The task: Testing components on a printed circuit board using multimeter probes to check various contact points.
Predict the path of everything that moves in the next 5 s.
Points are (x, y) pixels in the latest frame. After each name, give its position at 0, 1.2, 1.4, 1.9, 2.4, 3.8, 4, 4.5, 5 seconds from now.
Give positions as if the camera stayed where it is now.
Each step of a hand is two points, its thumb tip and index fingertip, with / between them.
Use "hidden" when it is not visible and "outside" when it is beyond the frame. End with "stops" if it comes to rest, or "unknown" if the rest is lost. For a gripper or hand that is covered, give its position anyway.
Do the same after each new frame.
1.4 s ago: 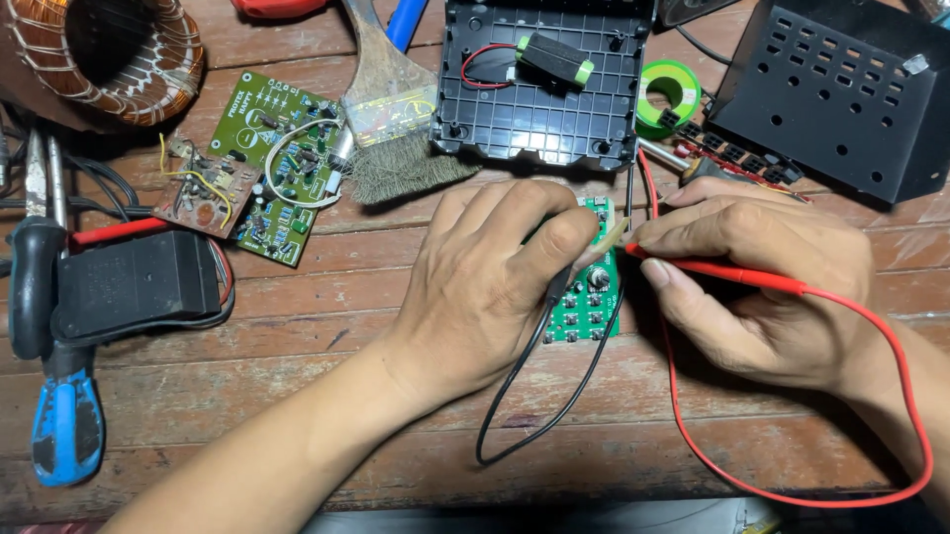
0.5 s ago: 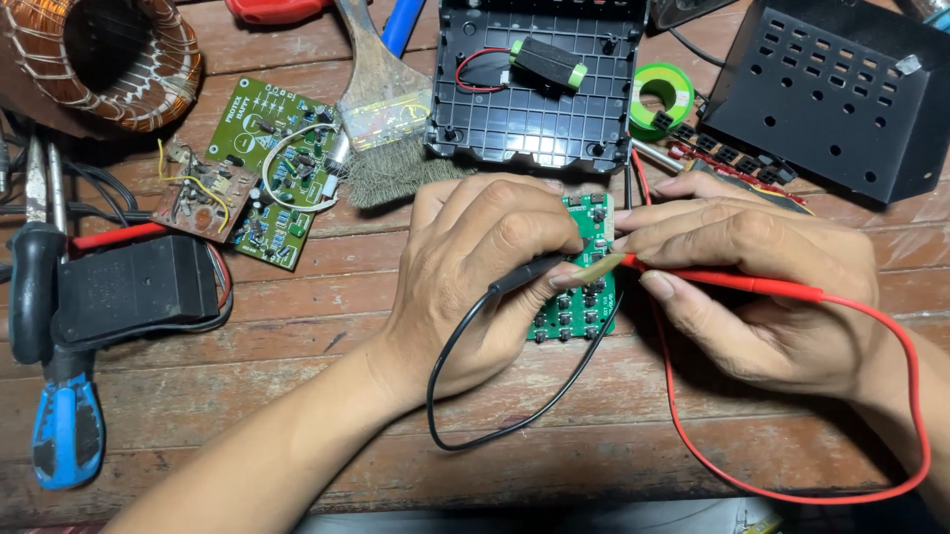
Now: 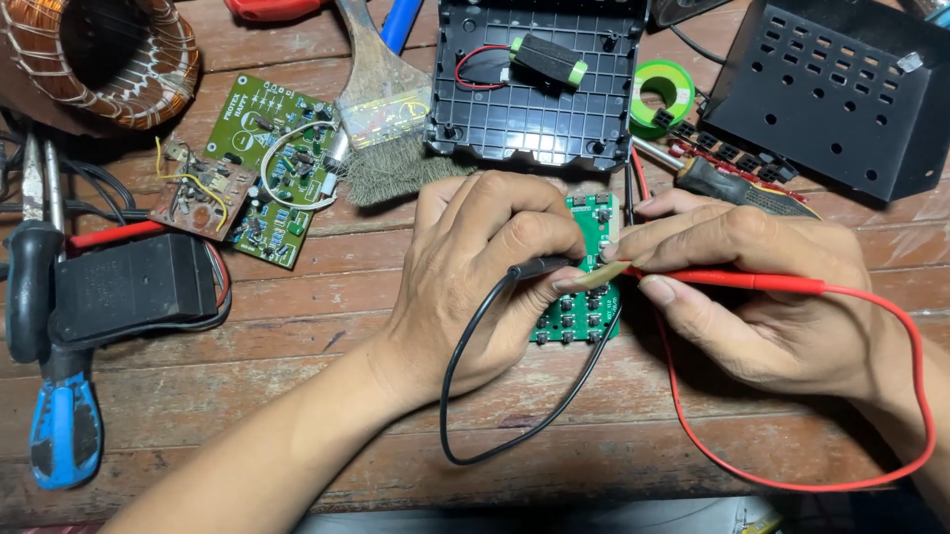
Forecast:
red multimeter probe: (724, 279) (747, 286) (753, 281) (719, 238) (727, 223) (773, 250) (768, 247) (779, 241) (759, 243)
black multimeter probe: (542, 267) (502, 267) (508, 289) (522, 248) (486, 252) (569, 291) (568, 279) (567, 257) (574, 261)
green circuit board with buttons and knobs: (561, 271) (568, 255) (561, 251) (546, 206) (544, 194) (572, 199) stops
left hand: (579, 266)/(581, 247) (557, 274)/(561, 254) (569, 291)/(576, 269) (564, 249)/(581, 226) (531, 244)/(553, 222) (603, 265)/(612, 244) (603, 251)/(612, 234) (622, 236)/(620, 220) (626, 226)/(627, 217)
right hand: (654, 282)/(642, 267) (665, 273)/(659, 258) (668, 264)/(666, 250) (655, 228)/(655, 208) (661, 209)/(666, 199) (688, 222)/(699, 216) (690, 219)/(700, 215) (709, 220)/(711, 219) (693, 216)/(693, 212)

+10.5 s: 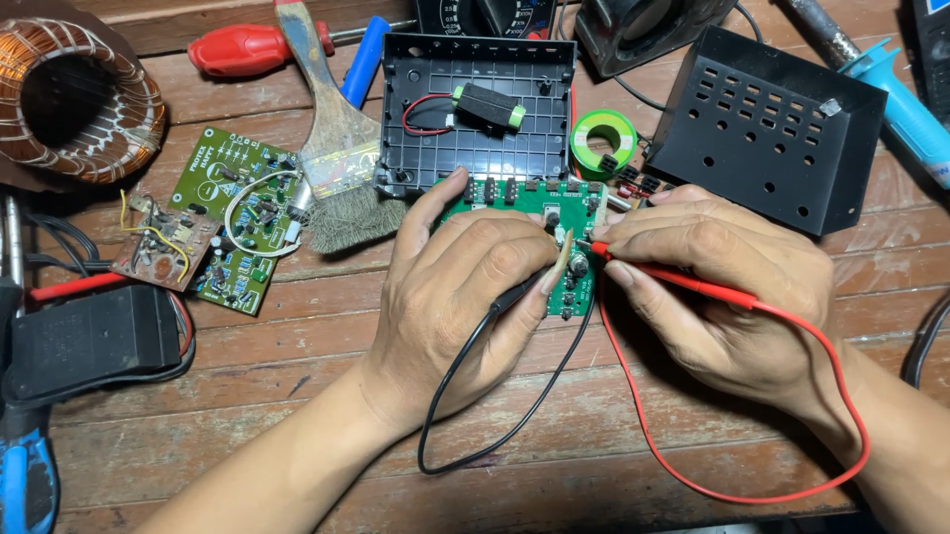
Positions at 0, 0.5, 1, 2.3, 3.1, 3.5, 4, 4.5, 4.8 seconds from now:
red multimeter probe: (675, 276) (675, 278) (674, 278) (681, 284) (694, 259) stops
right hand: (610, 261)/(612, 254) (609, 263)/(612, 256) (608, 264)/(611, 257) (615, 264)/(616, 263) (635, 242)/(634, 229) stops

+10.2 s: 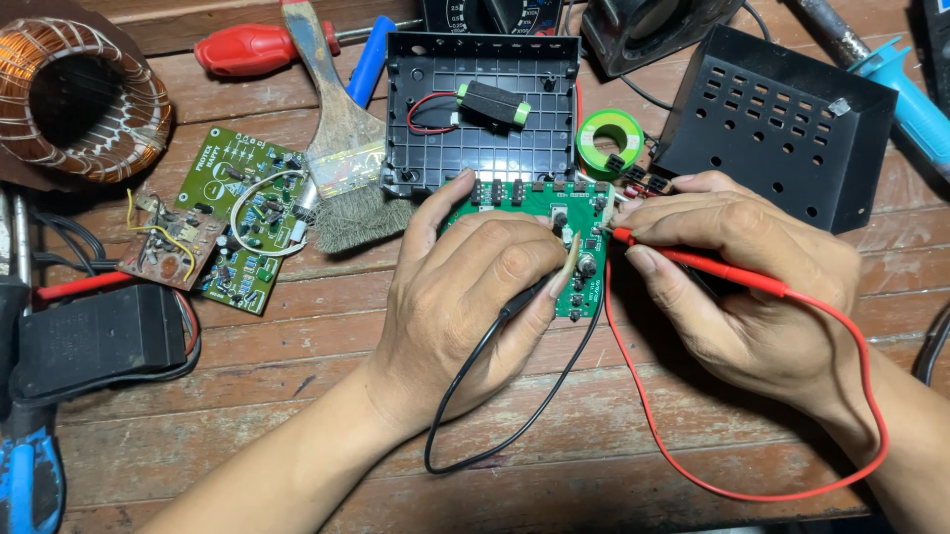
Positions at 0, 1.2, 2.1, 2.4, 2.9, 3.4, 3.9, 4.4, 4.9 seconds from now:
right hand: (639, 245)/(633, 230) (650, 252)/(651, 253) (642, 258)/(640, 258) stops

